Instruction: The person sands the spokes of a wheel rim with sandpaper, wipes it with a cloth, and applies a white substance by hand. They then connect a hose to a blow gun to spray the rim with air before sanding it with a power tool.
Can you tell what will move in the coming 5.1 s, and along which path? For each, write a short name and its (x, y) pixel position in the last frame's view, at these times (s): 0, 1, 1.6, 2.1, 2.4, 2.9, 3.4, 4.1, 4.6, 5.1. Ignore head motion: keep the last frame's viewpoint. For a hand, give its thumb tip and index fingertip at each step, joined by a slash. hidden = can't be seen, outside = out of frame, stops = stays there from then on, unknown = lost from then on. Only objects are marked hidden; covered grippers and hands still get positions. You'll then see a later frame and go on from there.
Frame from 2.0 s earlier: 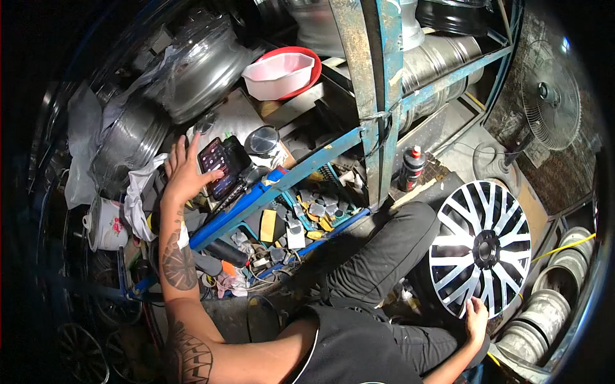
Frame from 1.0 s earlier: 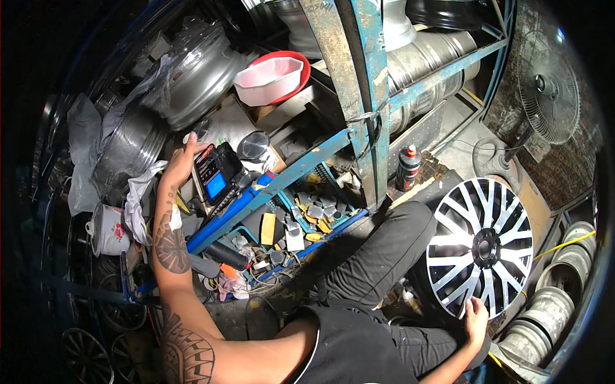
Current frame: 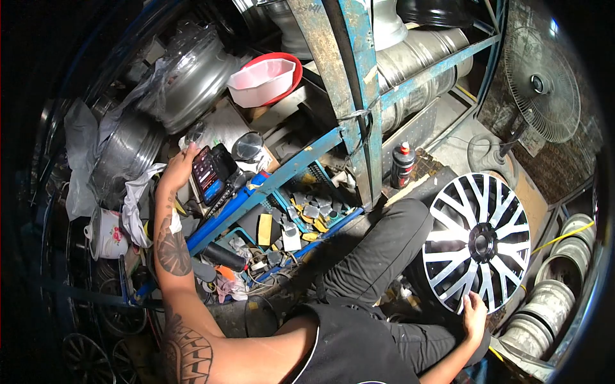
red air blow gun: hidden hidden hidden hidden hidden (464, 358) (458, 355) (475, 365) (478, 353) (480, 355)
yellow air hose: (562, 237) (562, 237) (562, 237) (523, 287) (484, 322) (390, 369) outside (404, 372) (393, 344) (396, 375)
left hand: (191, 141)/(197, 154) (292, 195)/(321, 178) (317, 215)/(335, 198) unknown

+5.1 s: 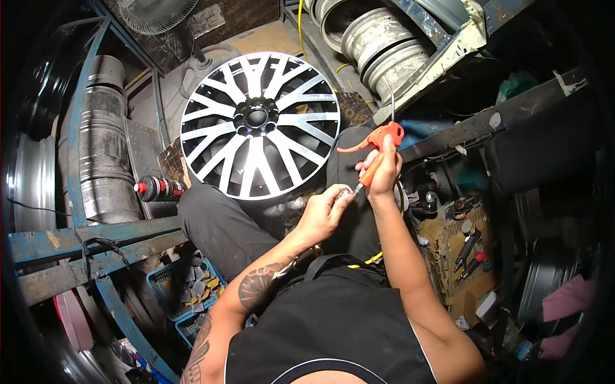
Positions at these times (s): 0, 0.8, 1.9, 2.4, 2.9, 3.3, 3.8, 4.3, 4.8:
red air blow gun: (381, 147) (395, 142) (391, 153) (399, 149) (408, 172) (460, 252) (480, 273) (480, 272) (489, 269)
yellow air hose: (370, 260) (372, 263) (377, 262) (367, 259) (346, 252) (367, 240) (359, 240) (353, 244) (361, 241)
left hand: (349, 196)/(350, 194) (371, 180)/(358, 184) (363, 189)/(357, 181) (343, 205)/(341, 203) (335, 209)/(338, 200) (324, 199)/(329, 197) (319, 198)/(324, 197) (317, 198)/(321, 197) (316, 201)/(324, 201)
right hand: (393, 136)/(372, 147) (411, 140)/(387, 146) (394, 144)/(383, 155) (403, 149)/(387, 160) (401, 175)/(391, 180) (458, 255)/(454, 253) (472, 274)/(474, 272) (475, 272)/(475, 276) (478, 252)/(483, 256)

